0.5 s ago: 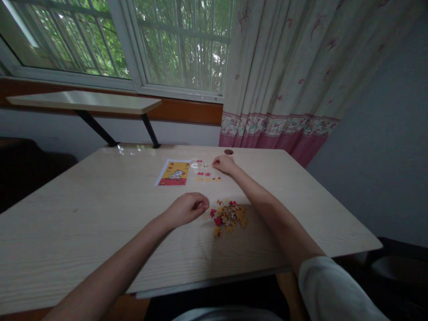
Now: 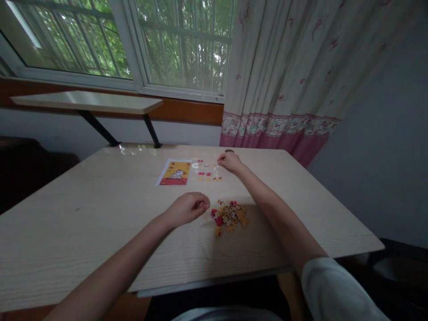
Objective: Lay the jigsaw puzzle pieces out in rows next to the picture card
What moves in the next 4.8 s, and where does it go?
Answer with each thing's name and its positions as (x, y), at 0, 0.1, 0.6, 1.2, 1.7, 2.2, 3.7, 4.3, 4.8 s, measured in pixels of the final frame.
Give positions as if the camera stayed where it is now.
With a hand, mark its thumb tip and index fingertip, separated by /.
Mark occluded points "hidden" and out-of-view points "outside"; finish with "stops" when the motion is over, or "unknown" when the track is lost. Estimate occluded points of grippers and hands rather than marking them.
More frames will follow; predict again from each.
left hand: (207, 207)/(207, 210) (206, 207)/(207, 210) (206, 207)/(207, 211) (206, 207)/(207, 210) (206, 207)/(206, 210) (206, 207)/(206, 210) (210, 206)/(216, 203) (215, 206)/(217, 208) (215, 204)/(218, 207)
right hand: (220, 162)/(219, 162) (225, 162)/(224, 162) (223, 165)/(223, 165) (220, 164)/(220, 165) (231, 165)/(230, 165) (229, 164)/(228, 163) (229, 207)/(224, 201) (226, 205)/(223, 204) (224, 207)/(222, 205)

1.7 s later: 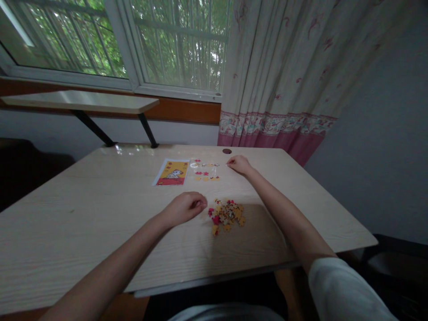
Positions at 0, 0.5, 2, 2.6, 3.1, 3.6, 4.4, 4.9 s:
white, black and yellow puzzle piece: hidden hidden (218, 202) (218, 202) (217, 201) (216, 201) (227, 183) (233, 174)
left hand: (203, 207)/(204, 210) (203, 207)/(204, 210) (208, 205)/(214, 203) (213, 205)/(215, 207) (213, 204)/(216, 206) (214, 202)/(214, 205) (208, 198)/(208, 200) (204, 199)/(205, 202)
right hand: (229, 165)/(228, 164) (227, 164)/(226, 163) (227, 206)/(222, 200) (224, 204)/(221, 203) (222, 206)/(220, 205) (222, 206)/(218, 205) (232, 185)/(231, 183) (238, 176)/(237, 174)

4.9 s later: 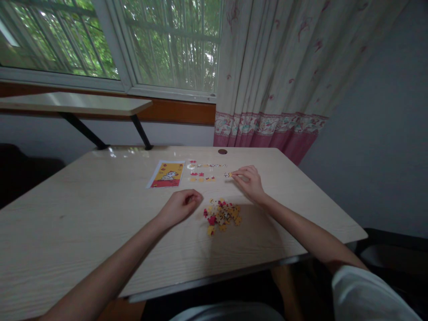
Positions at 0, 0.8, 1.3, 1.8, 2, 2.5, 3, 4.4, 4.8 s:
white, black and yellow puzzle piece: (227, 175) (234, 164) (233, 165) stops
pink-red puzzle piece: (205, 213) (205, 213) (205, 213) (205, 213) (206, 212) (211, 210) (213, 209) (219, 189) (228, 178)
left hand: (200, 200)/(201, 203) (201, 200)/(202, 202) (201, 200)/(202, 203) (205, 206)/(207, 205) (211, 214)/(215, 208) (211, 211)/(212, 213) (210, 209)/(211, 212) (206, 199)/(207, 201) (201, 202)/(203, 205)
right hand: (233, 176)/(232, 174) (234, 165)/(234, 164) (233, 165)/(233, 165) (227, 179)/(224, 178) (221, 203)/(217, 203) (217, 212)/(218, 211) (216, 215)/(216, 211) (224, 191)/(224, 190) (232, 180)/(232, 180)

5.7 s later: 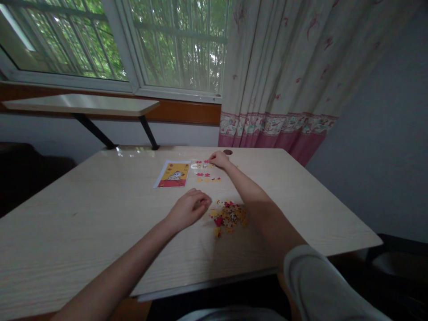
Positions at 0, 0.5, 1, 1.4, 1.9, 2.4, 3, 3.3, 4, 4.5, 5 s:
yellow puzzle piece: hidden (213, 213) (213, 213) (214, 212) (212, 197) (213, 194) (225, 182) (228, 177) (223, 180) (220, 180) (219, 180)
left hand: (207, 203)/(209, 207) (208, 203)/(210, 206) (214, 216)/(216, 212) (214, 213)/(214, 214) (212, 199)/(211, 197) (212, 197)/(209, 194) (204, 194)/(204, 192) (198, 193)/(201, 192) (206, 189)/(209, 183) (205, 190)/(207, 184) (214, 193)/(216, 184)
right hand: (210, 162)/(210, 161) (210, 162)/(210, 162) (218, 185)/(217, 186) (222, 201)/(220, 202) (216, 205)/(217, 202) (215, 199)/(217, 196) (227, 186)/(227, 182) (231, 182)/(231, 177) (226, 182)/(224, 181) (223, 186)/(220, 182) (224, 186)/(220, 182)

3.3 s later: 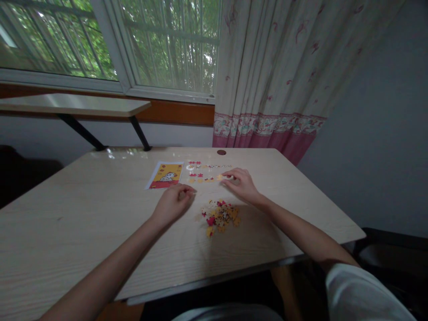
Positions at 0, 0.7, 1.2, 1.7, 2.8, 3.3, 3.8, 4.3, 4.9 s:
yellow puzzle piece: (220, 177) (216, 180) (213, 180) stops
left hand: (191, 194)/(194, 193) (199, 190)/(202, 183) (198, 190)/(200, 185) (207, 193)/(209, 184) (206, 194)/(208, 185) (206, 194)/(210, 186) (208, 194)/(211, 186) (206, 194)/(211, 187) (210, 213)/(210, 212)
right hand: (223, 182)/(223, 177) (219, 182)/(217, 181) (216, 186)/(214, 182) (217, 186)/(213, 182) (214, 185)/(210, 182) (217, 181)/(216, 178) (215, 180)/(215, 179) (215, 180)/(215, 178) (220, 199)/(218, 200)

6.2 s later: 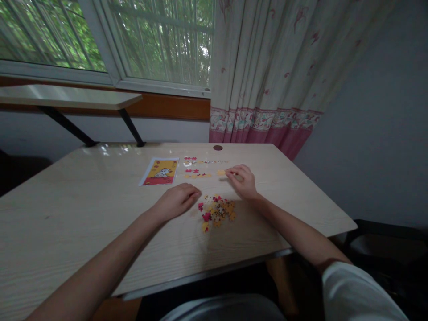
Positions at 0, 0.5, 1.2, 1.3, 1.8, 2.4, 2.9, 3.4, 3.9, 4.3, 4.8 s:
red puzzle piece with dark marking: (201, 207) (201, 207) (201, 207) (201, 207) (201, 206) (205, 193) (205, 191) (214, 178) (218, 169) (205, 170) (201, 171)
left hand: (198, 196)/(199, 198) (200, 198)/(200, 200) (200, 197)/(200, 200) (200, 198)/(201, 201) (201, 208)/(203, 206) (204, 193)/(201, 193) (205, 191)/(201, 191) (202, 193)/(201, 194) (201, 200)/(203, 202) stops
right hand: (227, 173)/(226, 173) (222, 174)/(221, 173) (218, 178)/(214, 177) (218, 178)/(214, 177) (220, 186)/(215, 185) (210, 195)/(208, 191) (210, 193)/(210, 191) (221, 181)/(219, 181) (222, 171)/(221, 172) (207, 169)/(208, 169) (205, 169)/(205, 170)

